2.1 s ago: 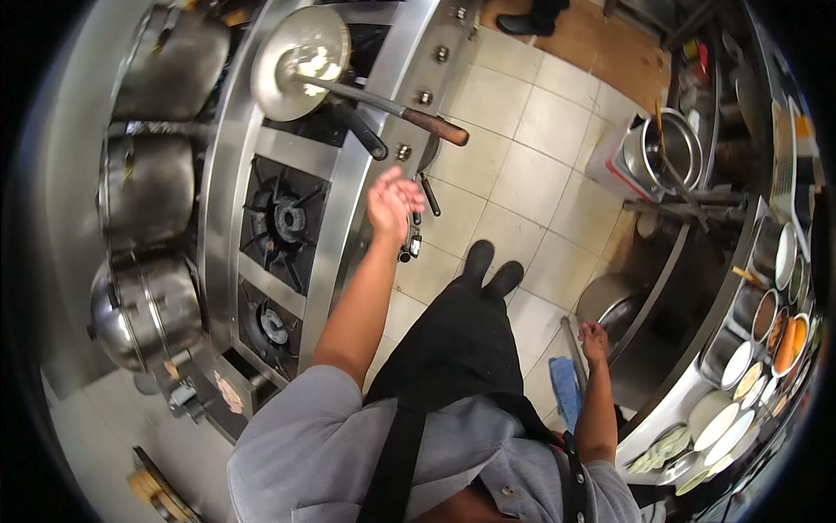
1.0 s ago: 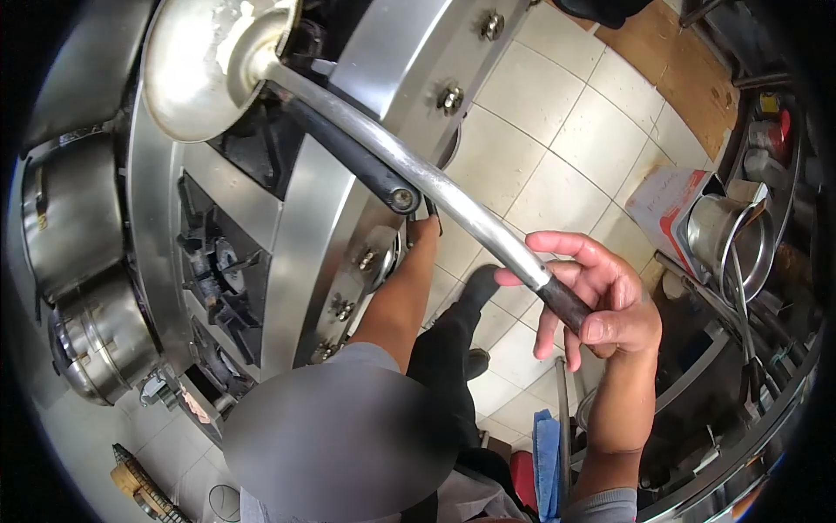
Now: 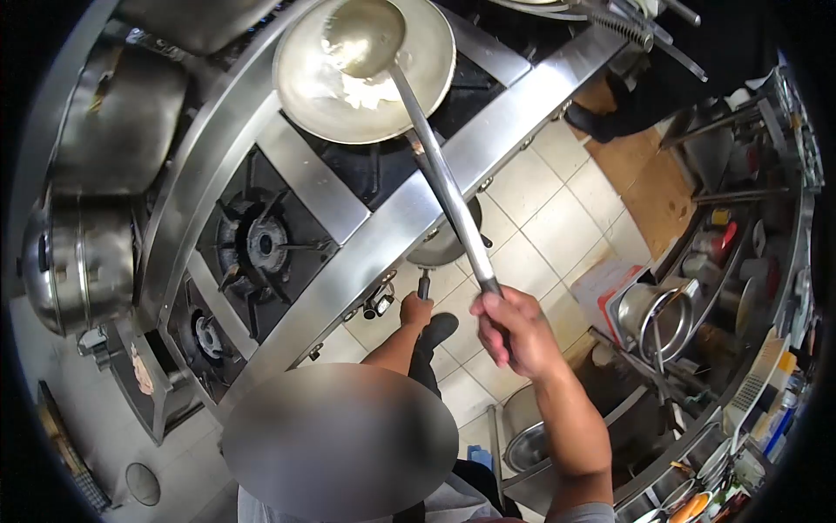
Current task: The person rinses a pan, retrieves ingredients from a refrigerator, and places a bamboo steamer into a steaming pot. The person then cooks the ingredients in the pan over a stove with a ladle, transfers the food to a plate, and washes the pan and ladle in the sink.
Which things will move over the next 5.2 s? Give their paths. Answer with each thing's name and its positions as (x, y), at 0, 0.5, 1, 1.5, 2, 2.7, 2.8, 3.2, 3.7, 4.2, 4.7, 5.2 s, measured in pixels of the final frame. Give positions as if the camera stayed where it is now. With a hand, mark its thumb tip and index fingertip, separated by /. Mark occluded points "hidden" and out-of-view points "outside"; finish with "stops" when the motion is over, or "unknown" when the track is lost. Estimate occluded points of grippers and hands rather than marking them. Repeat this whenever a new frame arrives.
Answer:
metal ladle with wooden handle: (421, 128) (403, 135) stops
silver pan with black handle: (444, 235) (471, 319) (403, 426) (189, 358) (190, 352) (193, 338) (192, 337) (191, 340) (193, 334) (189, 352) (186, 366) (183, 367)
left hand: (428, 301)/(422, 302) (423, 379)/(419, 375) (341, 479)/(336, 468) (229, 437)/(227, 439) (216, 426)/(214, 428) (219, 410)/(214, 413) (220, 409)/(216, 412) (226, 406)/(221, 410) (229, 398)/(225, 402) (228, 413)/(230, 423) (236, 431)/(242, 431) (245, 459)/(246, 443)
right hand: (490, 296)/(476, 313) (502, 361)/(499, 331) (550, 471)/(553, 461) (380, 463)/(390, 453) (357, 458)/(374, 449) (553, 456)/(554, 456) (552, 460)/(556, 459) (553, 453)/(552, 452) (555, 462)/(553, 463) (554, 463)/(552, 462) (543, 458)/(542, 459) (252, 434)/(266, 423)

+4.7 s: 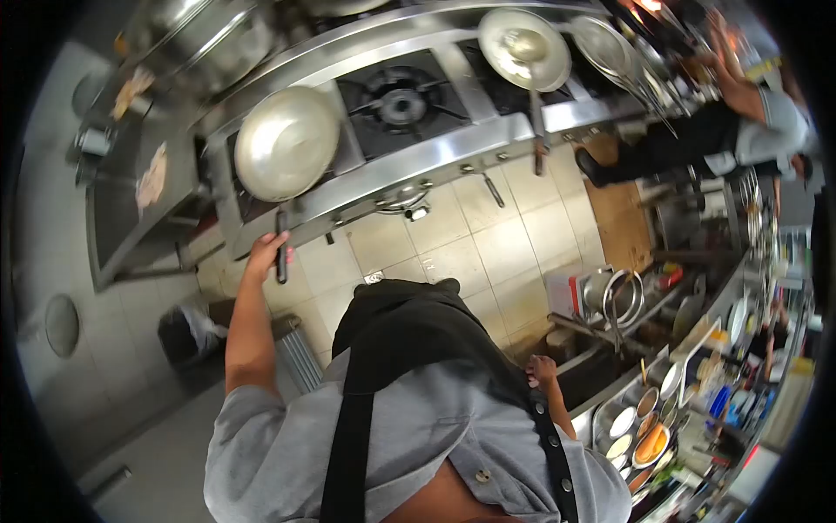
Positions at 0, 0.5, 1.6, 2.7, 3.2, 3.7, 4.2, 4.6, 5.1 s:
silver pan with black handle: (286, 145) (249, 157) (107, 176) (95, 172) (98, 167) stops
left hand: (288, 232)/(287, 240) (278, 268)/(285, 254) (94, 197)/(96, 194) (96, 155)/(96, 153) (109, 138)/(107, 137) stops
right hand: (535, 357)/(531, 361) (319, 231)/(332, 232) (155, 202)/(161, 198) (127, 194)/(134, 190) (131, 187)/(136, 185) stops

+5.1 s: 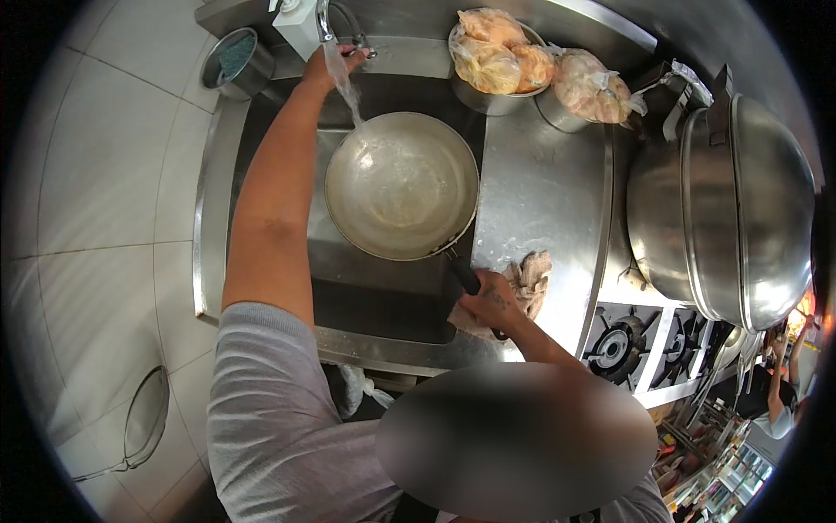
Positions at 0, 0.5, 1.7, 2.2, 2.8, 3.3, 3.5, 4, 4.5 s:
silver pan with black handle: (401, 187) (401, 188) (432, 225) (647, 453) (658, 428) (646, 410) (644, 437) stops
left hand: (370, 54)/(349, 51) (371, 55)/(347, 51) (276, 122)/(258, 98) (277, 294)/(255, 275) (476, 432)/(469, 430) (480, 483)/(468, 473) (468, 490)/(456, 485) (477, 488)/(464, 486) (556, 517)/(543, 513)
right hand: (463, 294)/(470, 288) (463, 296)/(469, 290) (472, 330)/(480, 323) (602, 469)/(602, 457) (617, 453)/(617, 449) (604, 433)/(603, 432) (604, 460)/(617, 445) (629, 478)/(633, 468) outside/(587, 520)

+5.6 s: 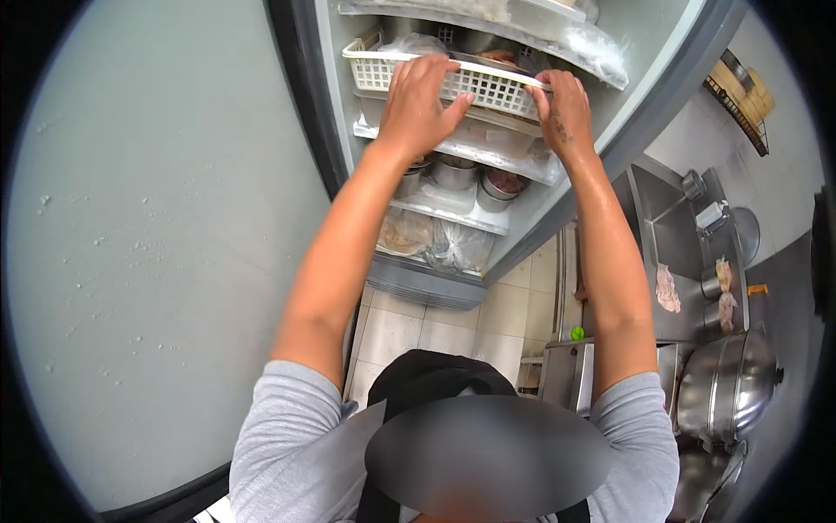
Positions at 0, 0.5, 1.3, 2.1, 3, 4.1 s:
white plastic basket: (451, 78) (457, 75) (455, 92) (446, 100) (414, 66) (466, 84)
round metal container of pale meat: hidden hidden hidden (461, 53) (551, 94) (616, 351)
left hand: (466, 96)/(455, 66) (466, 96)/(459, 49) (477, 127)/(484, 85) (491, 146)/(490, 121) (462, 104)/(447, 62) (611, 336)/(601, 328)
right hand: (533, 90)/(541, 81) (533, 101)/(546, 88) (471, 55)/(483, 55) (480, 52)/(474, 45) (627, 86)/(618, 90) (592, 367)/(599, 351)

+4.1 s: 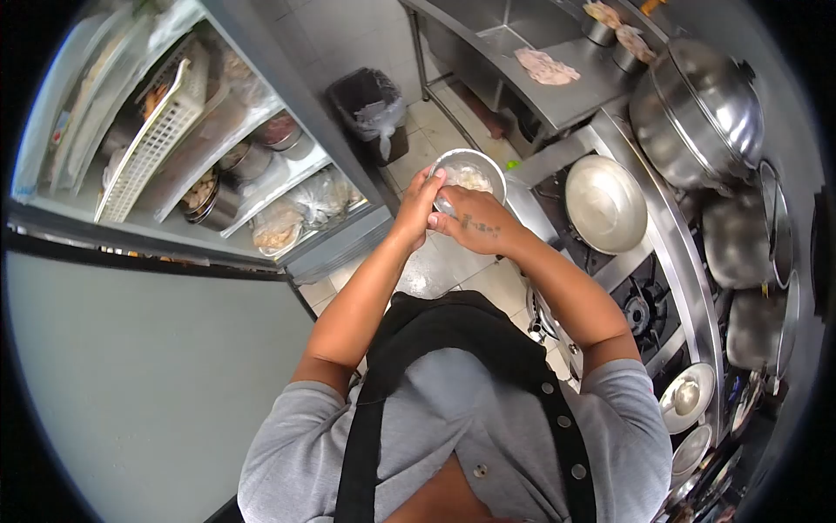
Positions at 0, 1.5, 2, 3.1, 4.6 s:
white plastic basket: (154, 137) (154, 137) (154, 137) (154, 137) (124, 159)
round metal container of pale meat: (466, 180) (407, 212) (436, 208) (551, 196) (94, 233)
handful of pale meat pieces: (470, 182) (598, 212) hidden hidden hidden
left hand: (439, 172)/(441, 168) (391, 208)/(401, 206) (412, 201)/(419, 194) (542, 193)/(542, 189) (76, 267)/(91, 239)
right hand: (434, 224)/(440, 197) (624, 201)/(624, 203) (541, 187)/(535, 180) (605, 196)/(604, 187) (116, 175)/(123, 149)

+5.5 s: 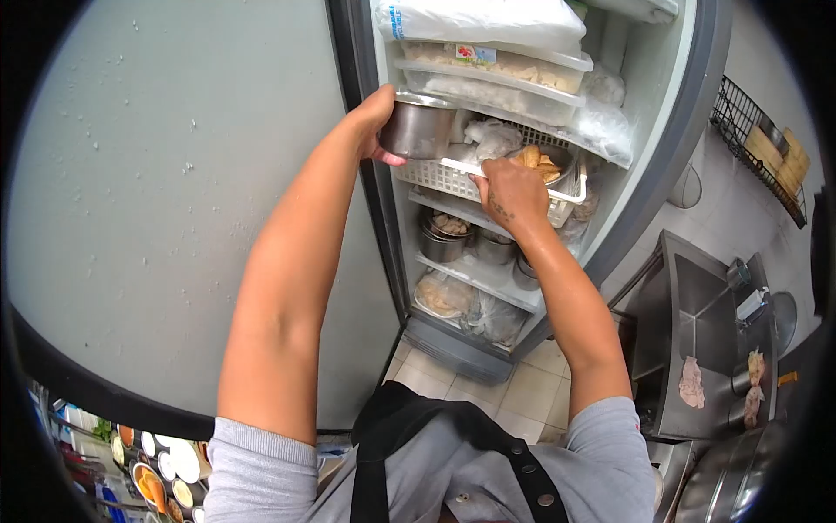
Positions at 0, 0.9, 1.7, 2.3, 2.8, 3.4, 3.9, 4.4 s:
gray refrigerator door: (176, 203) (176, 203) (202, 402) (575, 323) hidden hidden hidden hidden
white plastic basket: (483, 170) (441, 156) (336, 505) hidden hidden hidden hidden hidden
round metal container of pale meat: (418, 127) (442, 117) hidden hidden hidden hidden hidden hidden
bamboo steamer with plate of meat: hidden hidden (214, 450) (214, 450) (210, 445) (217, 443) (195, 443) (244, 508)
left hand: (403, 97)/(416, 113) (413, 250)/(412, 247) (208, 486)/(188, 453) (275, 490)/(274, 479) (212, 470)/(210, 464) (265, 518)/(264, 516) outside outside
right hand: (477, 178)/(491, 179) (481, 152)/(494, 150) (420, 462)/(419, 440) (523, 375)/(540, 360) (441, 393)/(451, 386) (224, 430)/(233, 429) (203, 420)/(218, 424) (245, 477)/(254, 476)

